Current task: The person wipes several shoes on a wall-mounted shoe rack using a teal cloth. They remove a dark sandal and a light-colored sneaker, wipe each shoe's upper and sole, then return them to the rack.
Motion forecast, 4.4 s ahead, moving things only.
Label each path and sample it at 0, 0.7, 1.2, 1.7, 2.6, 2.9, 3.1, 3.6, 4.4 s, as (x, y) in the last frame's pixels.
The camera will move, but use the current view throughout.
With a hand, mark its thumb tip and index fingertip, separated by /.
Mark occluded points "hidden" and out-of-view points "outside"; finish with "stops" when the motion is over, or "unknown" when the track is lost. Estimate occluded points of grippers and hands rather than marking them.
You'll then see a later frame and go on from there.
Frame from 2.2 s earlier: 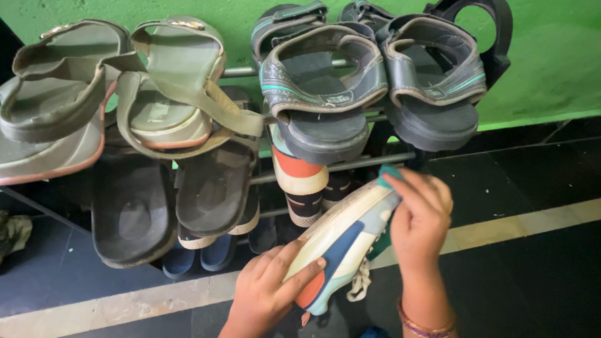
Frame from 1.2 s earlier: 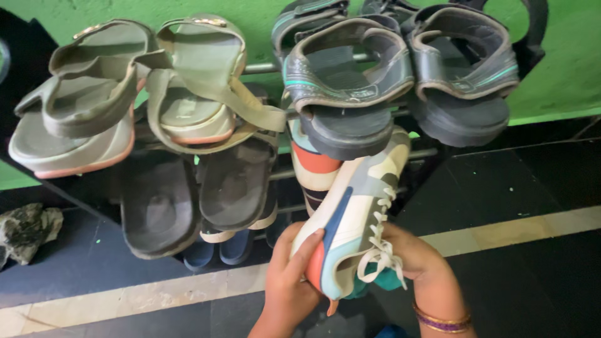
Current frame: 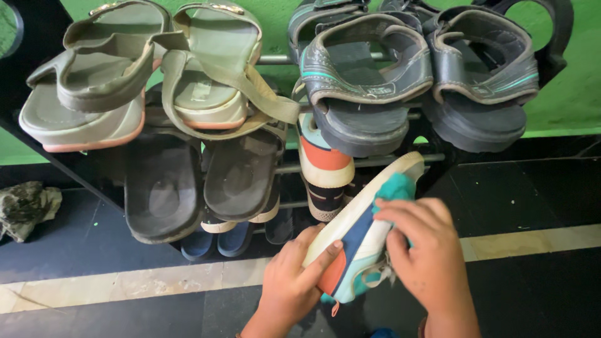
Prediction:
white sneaker with orange and blue panels: (362, 230) (357, 230) (356, 233) (355, 230) (359, 221) (357, 224) (362, 217) (353, 225) (351, 224)
teal cloth: (394, 192) (378, 216) (386, 205) (360, 279) (362, 270) (361, 270) (356, 275) (368, 264) (387, 251)
left hand: (331, 267)/(340, 240) (326, 264)/(335, 238) (321, 268)/(337, 239) (321, 267)/(332, 242) (319, 266)/(331, 244) (325, 265)/(331, 246) (322, 264)/(331, 246) (321, 255)/(324, 234) (333, 265)/(313, 230)
right hand: (394, 228)/(383, 215) (371, 251)/(358, 230) (370, 237)/(364, 215) (366, 228)/(363, 210) (353, 248)/(362, 214) (359, 239)/(365, 208) (346, 257)/(350, 225) (369, 235)/(368, 216) (398, 211)/(401, 202)

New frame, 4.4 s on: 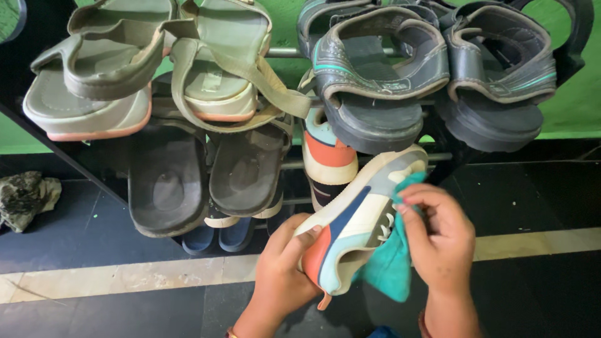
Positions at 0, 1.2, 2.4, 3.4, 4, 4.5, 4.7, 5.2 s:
white sneaker with orange and blue panels: (357, 221) (357, 211) (366, 198) (360, 211) (361, 204) (355, 210) (359, 203) (357, 211)
teal cloth: (393, 249) (395, 212) (361, 255) (407, 197) (333, 260) (395, 225) (336, 260) (407, 224)
left hand: (338, 262)/(318, 226) (355, 273)/(320, 229) (343, 268)/(329, 223) (337, 270)/(325, 220) (318, 282)/(305, 221) (314, 275)/(310, 226) (303, 268)/(298, 215) (318, 260)/(307, 221)
right hand: (404, 208)/(408, 199) (394, 234)/(418, 203) (364, 259)/(364, 244) (402, 206)/(409, 184) (336, 272)/(339, 247) (393, 229)/(403, 206) (335, 274)/(339, 251) (418, 218)/(424, 197)

